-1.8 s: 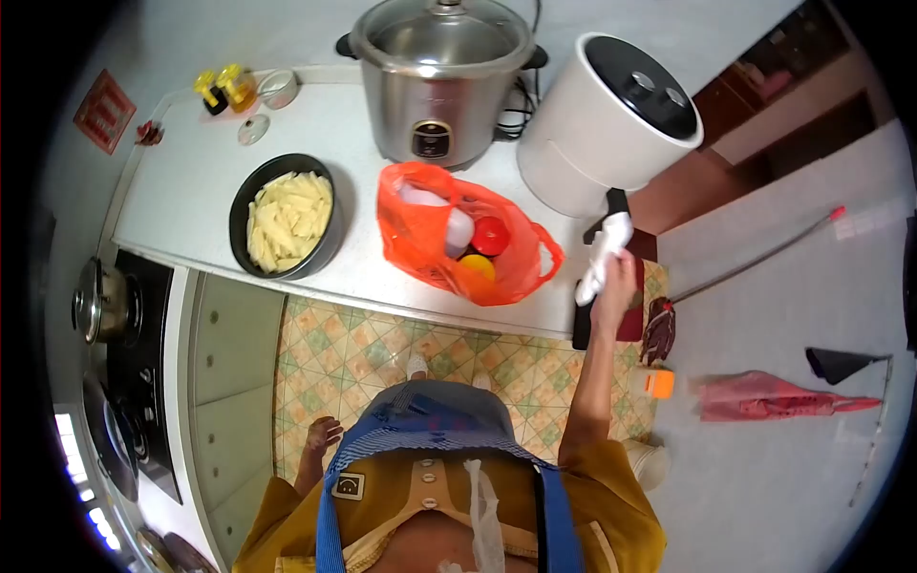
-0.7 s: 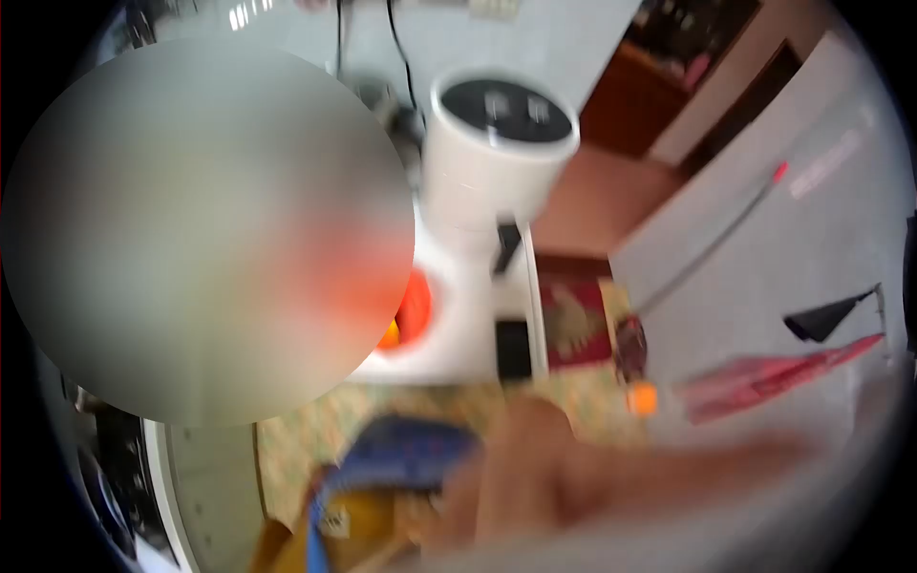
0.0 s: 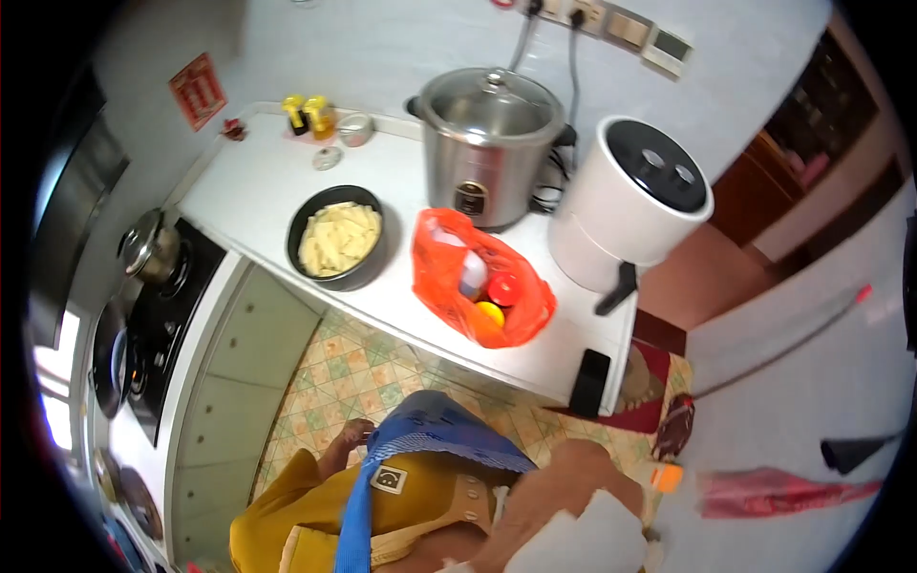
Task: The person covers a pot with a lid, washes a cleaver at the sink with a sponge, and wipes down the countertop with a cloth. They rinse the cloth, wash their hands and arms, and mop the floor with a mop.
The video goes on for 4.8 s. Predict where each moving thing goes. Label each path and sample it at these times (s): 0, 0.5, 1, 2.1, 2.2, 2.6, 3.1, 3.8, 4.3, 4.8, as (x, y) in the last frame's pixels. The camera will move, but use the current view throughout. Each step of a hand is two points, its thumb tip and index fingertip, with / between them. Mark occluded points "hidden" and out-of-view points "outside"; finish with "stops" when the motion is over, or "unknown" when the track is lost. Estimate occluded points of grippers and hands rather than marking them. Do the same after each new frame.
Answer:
white paper tissue: (585, 541) (573, 570) (381, 483) (709, 443) (640, 339) (555, 325) hidden hidden hidden hidden
left hand: (372, 428)/(375, 423) (367, 437)/(369, 433) (362, 441)/(364, 437) (400, 451)/(399, 448) (406, 454)/(406, 451) (424, 524)/(425, 522) outside outside outside outside
right hand: outside outside outside (745, 410)/(743, 410) (665, 346)/(657, 327) (583, 319)/(579, 300) (410, 512)/(401, 506) outside unknown

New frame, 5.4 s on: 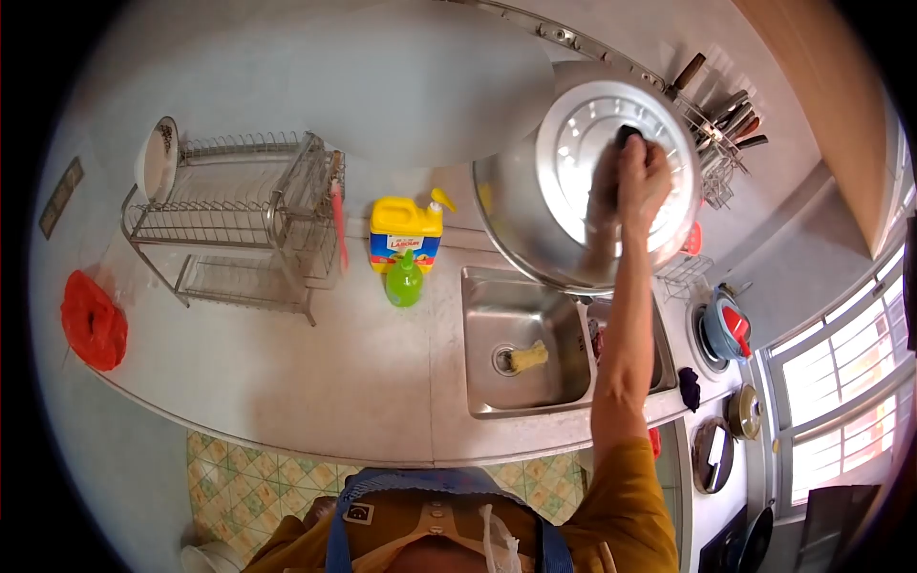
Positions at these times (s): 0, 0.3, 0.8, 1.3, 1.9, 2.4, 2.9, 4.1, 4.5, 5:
large steel lid with black handle: (590, 175) (654, 192) (652, 495) outside outside outside (777, 535) (755, 543) stops
left hand: (337, 494)/(340, 497) (333, 486)/(335, 490) (372, 464)/(370, 467) (667, 548)/(660, 542) (716, 542)/(717, 538) (687, 496)/(686, 495) (698, 505)/(696, 502) (668, 522)/(663, 521) (634, 536)/(629, 534) (584, 538)/(580, 538)
right hand: (637, 138)/(632, 150) (753, 160)/(740, 163) (706, 499)/(694, 511) outside outside outside (801, 534)/(798, 535) (781, 533)/(779, 535) (783, 527)/(785, 529) (699, 498)/(699, 492)

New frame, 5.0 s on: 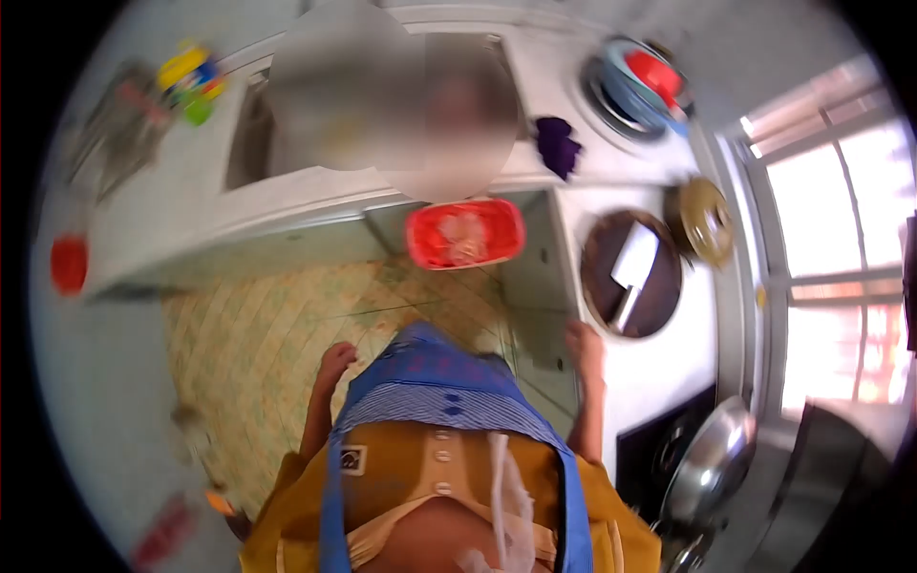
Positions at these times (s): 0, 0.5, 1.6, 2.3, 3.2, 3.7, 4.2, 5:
steel cleaver: (632, 268) (632, 268) (572, 168) (279, 113) (270, 127) (270, 120) (237, 96) (247, 108)
yellow sponge: (338, 134) (338, 134) (338, 134) (338, 134) (333, 118) (343, 96) (315, 115) (308, 114)
left hand: (354, 350)/(355, 351) (358, 277)/(359, 271) (367, 139)/(379, 140) (280, 130)/(284, 135) (273, 138)/(273, 145) (263, 131)/(267, 137) (217, 111)/(221, 111) (236, 115)/(241, 115)
right hand: (569, 335)/(571, 323) (509, 284)/(507, 277) (540, 204)/(547, 203) (360, 49)/(371, 45) (327, 119)/(331, 115) (338, 89)/(339, 87) (305, 102)/(310, 100) (291, 113)/(289, 114)

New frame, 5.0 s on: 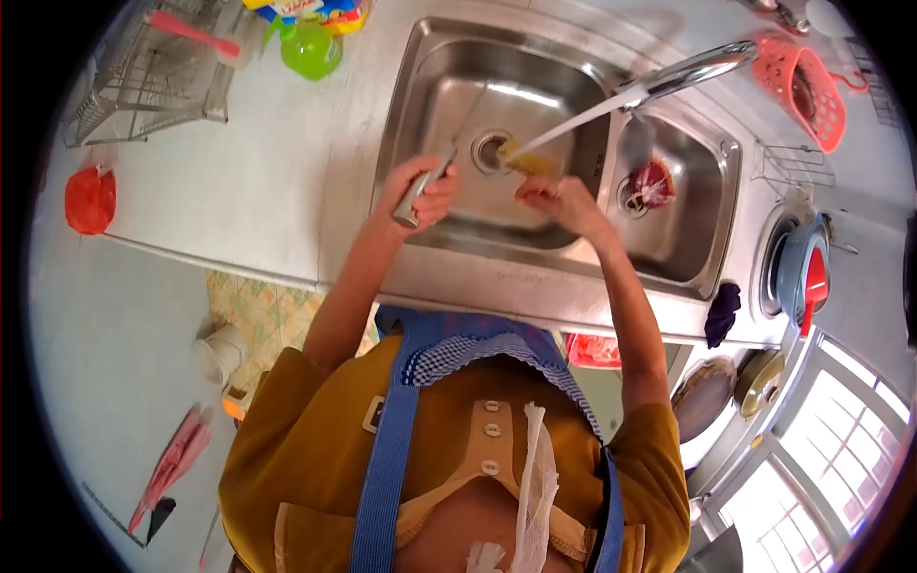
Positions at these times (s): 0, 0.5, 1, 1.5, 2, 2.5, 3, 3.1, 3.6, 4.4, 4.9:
steel cleaver: (453, 143) (411, 151) (410, 152) (417, 156) (560, 125) (551, 131) (514, 158) (507, 150) hidden hidden hidden
yellow sponge: (527, 160) (512, 154) (468, 257) (583, 207) (533, 186) stops
chrome faucet lever: (642, 121) (642, 121) (642, 121) (642, 121) (635, 112) (630, 105) (616, 120) (641, 115) stops
left hand: (435, 160)/(451, 174) (391, 188)/(407, 201) (396, 178)/(411, 189) (410, 176)/(424, 189) (511, 120)/(529, 139) (547, 113)/(554, 121) (549, 197)/(555, 202) (558, 211)/(560, 210) (552, 257)/(563, 225) (476, 227)/(483, 216) (474, 219)/(477, 210)
right hand: (532, 197)/(525, 193) (521, 163)/(518, 144) (475, 236)/(469, 226) (585, 199)/(582, 192) (557, 105)/(545, 98) (627, 124)/(637, 116) (605, 137)/(613, 120) (554, 190)/(559, 162) unknown

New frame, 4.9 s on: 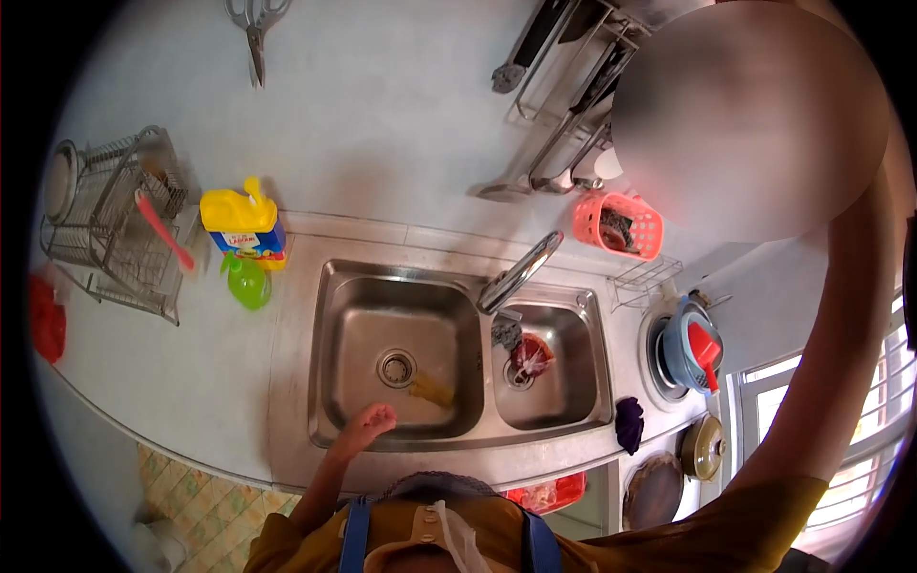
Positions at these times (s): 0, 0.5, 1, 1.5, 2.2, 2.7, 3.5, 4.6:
dark purple cloth: (629, 424) (629, 424) (628, 412) (611, 407) (475, 470) (225, 445) (108, 397) (155, 426)
left hand: (392, 422)/(393, 416) (389, 441)/(390, 429) (431, 460)/(428, 447) (483, 463)/(482, 455) (440, 479)/(434, 464) (214, 494)/(206, 482) (135, 508)/(130, 500) (157, 481)/(154, 471)
right hand: (727, 4)/outside (638, 363)/(634, 342) (616, 428)/(629, 404) (627, 413)/(631, 396) (489, 491)/(474, 488) (224, 461)/(212, 456) (103, 414)/(96, 392) (184, 444)/(160, 402)

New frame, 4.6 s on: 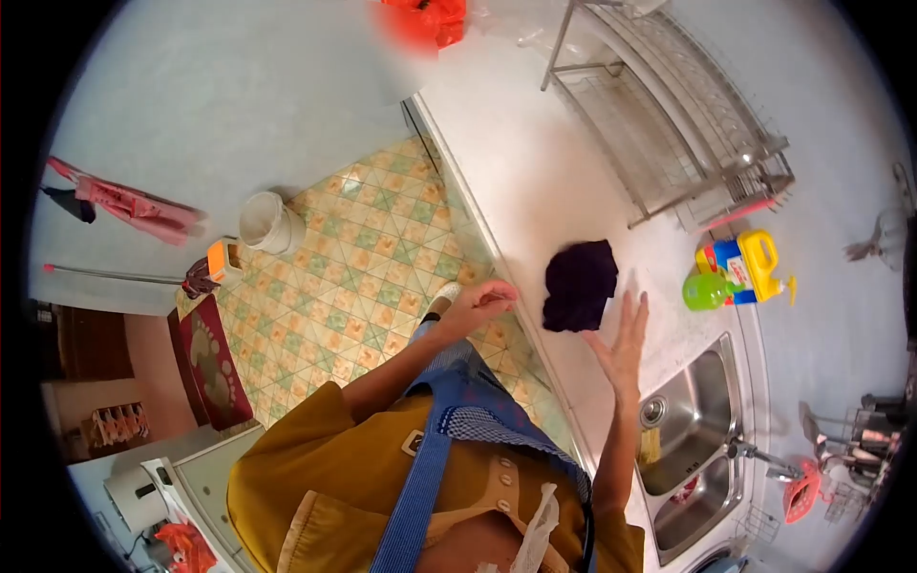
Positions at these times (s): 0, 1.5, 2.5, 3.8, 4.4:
dark purple cloth: (579, 284) (709, 240) (719, 324) (728, 343) (741, 344)
green spray bottle: (708, 291) (708, 291) (727, 285) (672, 315) (672, 315)
yellow detergent jug with pump: (741, 268) (741, 268) (741, 268) (750, 274) (764, 326)
left hand: (504, 303)/(512, 293) (583, 276)/(592, 272) (738, 309)/(744, 286) (760, 280)/(786, 263) (805, 325)/(801, 301)
right hand: (592, 332)/(630, 296) (689, 224)/(701, 218) (698, 316)/(716, 316) (713, 351)/(724, 345) (754, 356)/(754, 338)

